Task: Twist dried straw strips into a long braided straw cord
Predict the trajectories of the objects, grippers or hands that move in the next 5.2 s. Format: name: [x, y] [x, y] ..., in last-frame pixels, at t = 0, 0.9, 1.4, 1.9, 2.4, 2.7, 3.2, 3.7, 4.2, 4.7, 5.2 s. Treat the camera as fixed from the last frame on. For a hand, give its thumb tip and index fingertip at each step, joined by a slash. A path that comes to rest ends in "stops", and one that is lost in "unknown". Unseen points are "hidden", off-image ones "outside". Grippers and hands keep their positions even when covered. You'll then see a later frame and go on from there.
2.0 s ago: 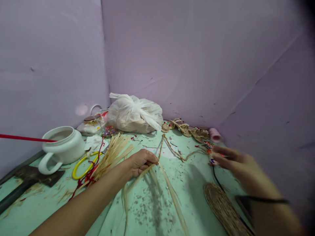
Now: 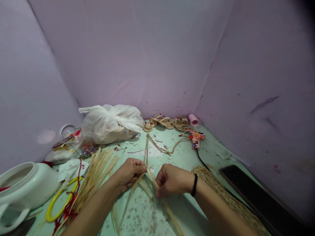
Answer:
dried straw strip: [163, 199] [163, 199] [171, 200] hidden hidden hidden hidden hidden hidden hidden hidden
left hand: [149, 167]/[143, 171] [149, 166]/[144, 169] [147, 168]/[144, 171] [139, 173]/[138, 180] unknown
right hand: [158, 197]/[163, 196] [177, 135]/[179, 132] [145, 168]/[146, 172] [146, 170]/[146, 174] [144, 170]/[146, 171] [144, 168]/[146, 172] [149, 172]/[150, 177] [146, 173]/[148, 178] [146, 175]/[148, 178] [145, 172]/[145, 177] [146, 174]/[146, 175]

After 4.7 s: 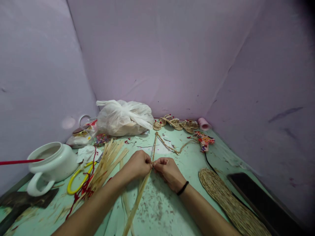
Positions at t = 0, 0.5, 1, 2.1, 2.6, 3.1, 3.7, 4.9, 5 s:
dried straw strip: hidden hidden hidden [120, 173] [135, 162] [199, 188] [185, 186] [180, 185] [180, 185]
left hand: [149, 167]/[151, 171] [157, 177]/[157, 178] [154, 168]/[153, 170] unknown
right hand: [154, 165]/[154, 169] [155, 167]/[155, 168] [154, 165]/[154, 167] [119, 167]/[126, 164] [122, 160]/[130, 157] [192, 194]/[196, 193] [168, 165]/[172, 164] [163, 167]/[160, 165] [164, 166]/[160, 165]

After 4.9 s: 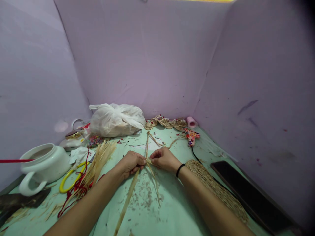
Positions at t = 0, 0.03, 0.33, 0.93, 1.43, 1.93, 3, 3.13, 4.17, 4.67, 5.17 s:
dried straw strip: [167, 176] [167, 176] [168, 176] [169, 179] [172, 190] hidden hidden hidden hidden hidden hidden
right hand: [153, 161]/[150, 160] [153, 161]/[150, 160] [152, 161]/[150, 163] [150, 163]/[152, 165] [149, 162]/[149, 164] [145, 161]/[147, 162] [147, 164]/[148, 165] [147, 164]/[148, 166] [153, 164]/[151, 165] [149, 169]/[147, 172] [146, 170]/[148, 171]

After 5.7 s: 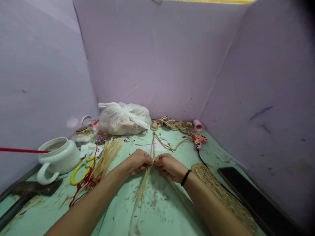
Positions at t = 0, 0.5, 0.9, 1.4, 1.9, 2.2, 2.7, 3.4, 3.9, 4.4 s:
left hand: [153, 163]/[150, 164] [149, 166]/[150, 167] [153, 171]/[154, 174] [152, 165]/[153, 167] [152, 167]/[149, 167] [151, 166]/[147, 168] [151, 166]/[150, 166] [132, 161]/[132, 162] [113, 148]/[110, 148] [114, 148]/[113, 148]
right hand: [155, 166]/[157, 164] [154, 164]/[156, 168] [154, 164]/[155, 165] [153, 164]/[154, 166] [157, 167]/[158, 172] [154, 173]/[153, 177] [152, 166]/[155, 169] [152, 167]/[152, 169] stops

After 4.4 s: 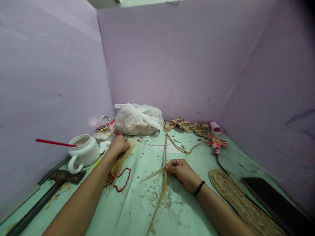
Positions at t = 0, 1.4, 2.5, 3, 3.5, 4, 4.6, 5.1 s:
dried straw strip: [122, 154] [147, 183] [192, 203] hidden hidden hidden hidden hidden
left hand: [128, 147]/[127, 147] [162, 169]/[161, 169] [167, 169]/[164, 168] [165, 170]/[166, 169] [165, 167]/[162, 166] [166, 167]/[162, 168] [161, 170]/[161, 174] [168, 178]/[167, 181]
right hand: [164, 168]/[166, 171] [165, 168]/[167, 169] [169, 168]/[171, 170] [169, 169]/[170, 172] [168, 174]/[166, 177] [174, 163]/[173, 160] [165, 169]/[167, 173] [166, 171]/[168, 171]

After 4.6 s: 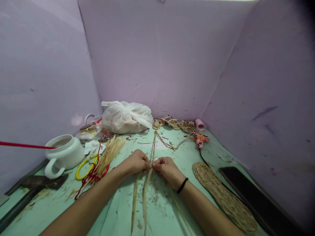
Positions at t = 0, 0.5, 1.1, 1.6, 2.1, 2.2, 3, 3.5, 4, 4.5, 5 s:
left hand: [149, 167]/[148, 171] [155, 174]/[154, 177] [153, 168]/[150, 171] [153, 168]/[150, 172] [152, 168]/[151, 170] [152, 169]/[152, 171] [154, 166]/[152, 172] [154, 171]/[152, 173] [154, 172]/[151, 173] [154, 171]/[152, 173] [152, 175]/[149, 182]
right hand: [153, 166]/[155, 169] [153, 168]/[155, 167] [154, 169]/[154, 169] [156, 174]/[154, 179] [153, 164]/[154, 168] [153, 168]/[155, 173] [156, 170]/[157, 170] [156, 173]/[156, 172] [159, 179]/[155, 182] [156, 166]/[155, 169] [155, 171]/[158, 174]

